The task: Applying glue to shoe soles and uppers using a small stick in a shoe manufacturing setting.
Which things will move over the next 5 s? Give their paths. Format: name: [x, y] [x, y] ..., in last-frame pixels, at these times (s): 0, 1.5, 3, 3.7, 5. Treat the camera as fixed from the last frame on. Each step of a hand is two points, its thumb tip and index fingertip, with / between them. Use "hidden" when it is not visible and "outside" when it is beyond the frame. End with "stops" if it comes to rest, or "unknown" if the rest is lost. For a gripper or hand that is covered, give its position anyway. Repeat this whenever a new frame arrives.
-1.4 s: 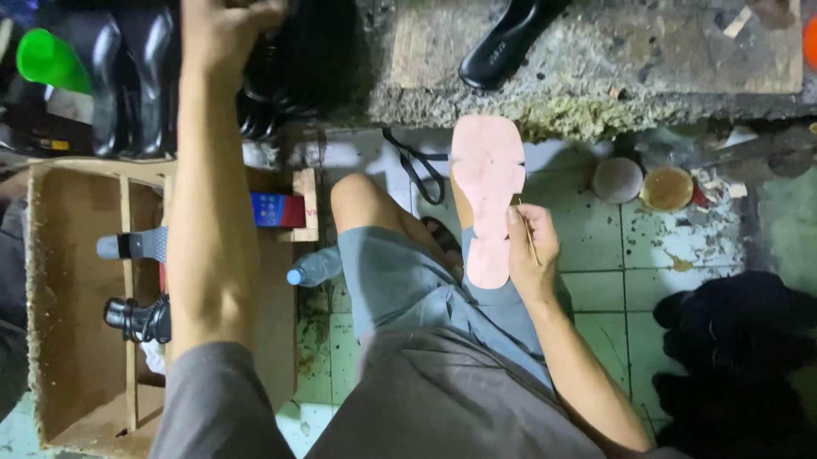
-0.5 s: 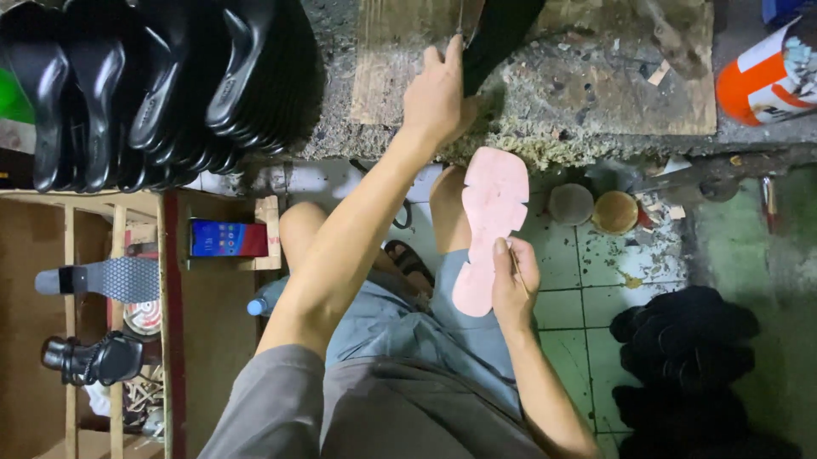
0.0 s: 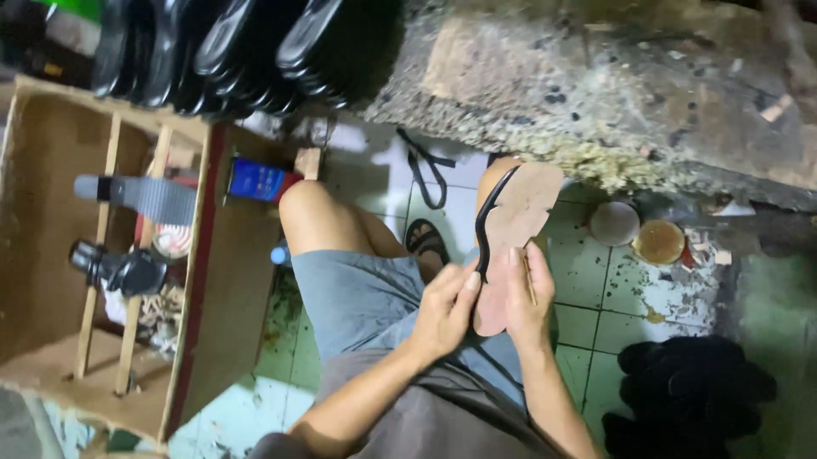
pink notched insole template: [509, 245] [499, 263] [498, 284] [459, 288] [454, 243]
thin yellow stick: [530, 277] [545, 356] [551, 286] [558, 291] [572, 314]
black sandal sole: [485, 236] [490, 266] [491, 274] [451, 252] [450, 216]
left hand: [475, 279]/[485, 261] [489, 247]/[477, 237] [485, 286]/[479, 282] [452, 278]/[448, 265] [444, 239]/[432, 232]
right hand: [513, 255]/[521, 238] [512, 335]/[563, 314] [532, 274]/[525, 277] [524, 268]/[513, 269] [542, 278]/[563, 266]

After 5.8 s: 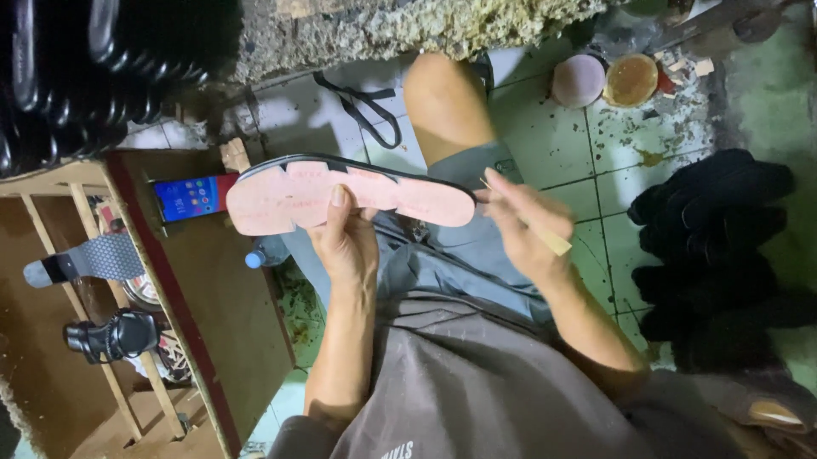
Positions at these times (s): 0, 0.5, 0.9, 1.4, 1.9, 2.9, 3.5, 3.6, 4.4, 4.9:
pink notched insole template: [351, 196] [396, 225] [396, 222] [374, 212] [379, 211] [415, 182] [415, 181] [415, 180] [474, 141] [470, 163]
thin yellow stick: [530, 226] [492, 159] [468, 168] [503, 174] [519, 155] [485, 233] [480, 230] [479, 228] [533, 192] [525, 205]
black sandal sole: [351, 167] [393, 202] [393, 199] [378, 186] [382, 182] [420, 202] [421, 202] [421, 201] [365, 167] [349, 155]
left hand: [340, 193]/[328, 185] [402, 222]/[397, 218] [404, 222]/[399, 216] [378, 211]/[371, 206] [380, 207]/[370, 201] [398, 186]/[377, 186] [400, 185]/[374, 185] [400, 186]/[374, 187] [364, 167]/[360, 170] [347, 156]/[341, 150]
right hand: [487, 196]/[485, 179] [439, 181]/[440, 191] [427, 176]/[424, 187] [460, 180]/[461, 196] [475, 157]/[466, 165] [462, 207]/[467, 220] [464, 201]/[469, 217] [464, 200]/[469, 216] [503, 166]/[496, 171] [496, 177]/[496, 195]

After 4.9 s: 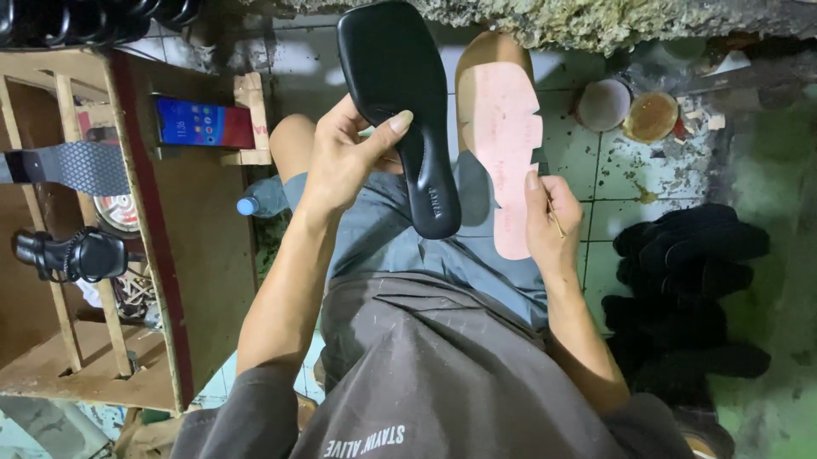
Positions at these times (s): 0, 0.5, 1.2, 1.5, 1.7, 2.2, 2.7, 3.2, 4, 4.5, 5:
pink notched insole template: [509, 158] [512, 185] [470, 153] [469, 155] [473, 158] [466, 165] [450, 165] [449, 172] [480, 167] [463, 168] [424, 171]
thin yellow stick: [553, 213] [537, 213] [512, 212] [559, 218] [559, 224] [599, 240] [587, 230] [600, 230] [595, 217] [593, 222] [578, 219]
black sandal sole: [408, 117] [435, 125] [482, 124] [485, 137] [488, 139] [481, 140] [459, 137] [461, 149] [491, 140] [474, 141] [439, 142]
left hand: [407, 117]/[399, 110] [425, 115]/[427, 117] [450, 163]/[442, 149] [453, 151]/[437, 145] [446, 147]/[432, 143] [443, 160]/[427, 157] [392, 153]/[401, 148] [382, 162]/[393, 141] [453, 181]/[443, 174] [410, 163]/[402, 149] [373, 167]/[379, 151]
right hand: [532, 178]/[526, 196] [523, 212]/[555, 168] [491, 197]/[507, 149] [518, 220]/[556, 175] [520, 225]/[557, 182] [553, 211]/[567, 188] [543, 204]/[562, 182] [564, 206]/[594, 188] [576, 188]/[587, 172] [565, 191]/[578, 175] [536, 190]/[562, 176]

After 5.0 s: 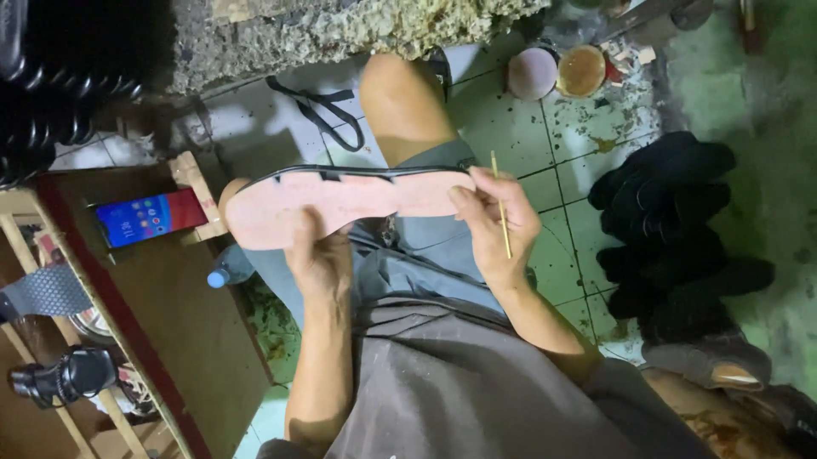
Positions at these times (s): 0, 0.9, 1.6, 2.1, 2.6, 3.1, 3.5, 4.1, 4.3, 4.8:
pink notched insole template: [349, 204] [349, 192] [357, 232] [361, 231] [347, 190] [370, 192] [372, 189] [396, 174] [460, 132] [449, 168]
thin yellow stick: [502, 207] [490, 204] [488, 168] [484, 161] [473, 234] [437, 231] [441, 227] [464, 226] [517, 206] [503, 206]
black sandal sole: [354, 173] [346, 165] [359, 208] [363, 207] [366, 177] [401, 177] [403, 172] [349, 158] [364, 171] [329, 168]
left hand: [304, 213]/[307, 196] [354, 178]/[343, 190] [380, 230]/[374, 230] [382, 229]/[377, 227] [353, 190]/[343, 171] [374, 192]/[370, 158] [374, 188]/[364, 153] [376, 189]/[363, 192] [342, 179]/[348, 184] [299, 179]/[313, 180]
right hand: [455, 192]/[474, 171] [451, 182]/[459, 161] [442, 185]/[444, 203] [440, 178]/[438, 192] [420, 217]/[409, 211] [393, 237]/[395, 220] [400, 212]/[397, 211] [420, 216]/[423, 200] [464, 181]/[463, 174] [470, 186]/[471, 185]

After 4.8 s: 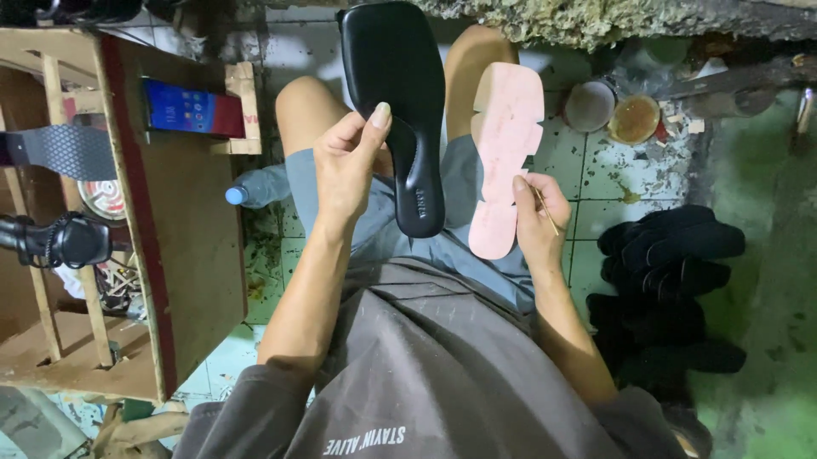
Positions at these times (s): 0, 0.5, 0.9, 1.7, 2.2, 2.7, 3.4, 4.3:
thin yellow stick: [545, 210] [549, 215] [539, 194] [544, 180] [543, 175] [544, 179] [541, 176] [548, 177]
black sandal sole: [403, 117] [325, 28] outside stops
left hand: [381, 114]/[390, 121] [279, 10]/outside outside outside outside outside outside outside
right hand: [520, 182]/[520, 182] [523, 183]/[522, 182] [519, 174]/[518, 176] [521, 157]/[519, 164] stops

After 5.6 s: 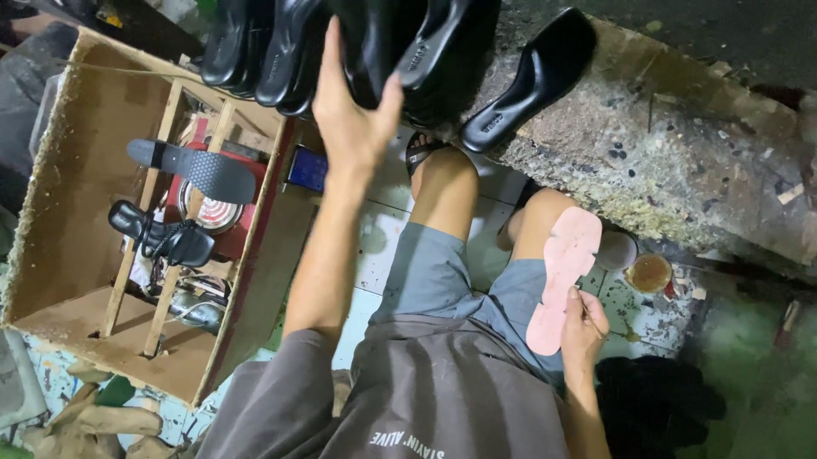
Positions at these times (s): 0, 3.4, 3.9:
left hand: [390, 74]/[329, 26] [498, 247]/[503, 242] [575, 266]/[587, 259]

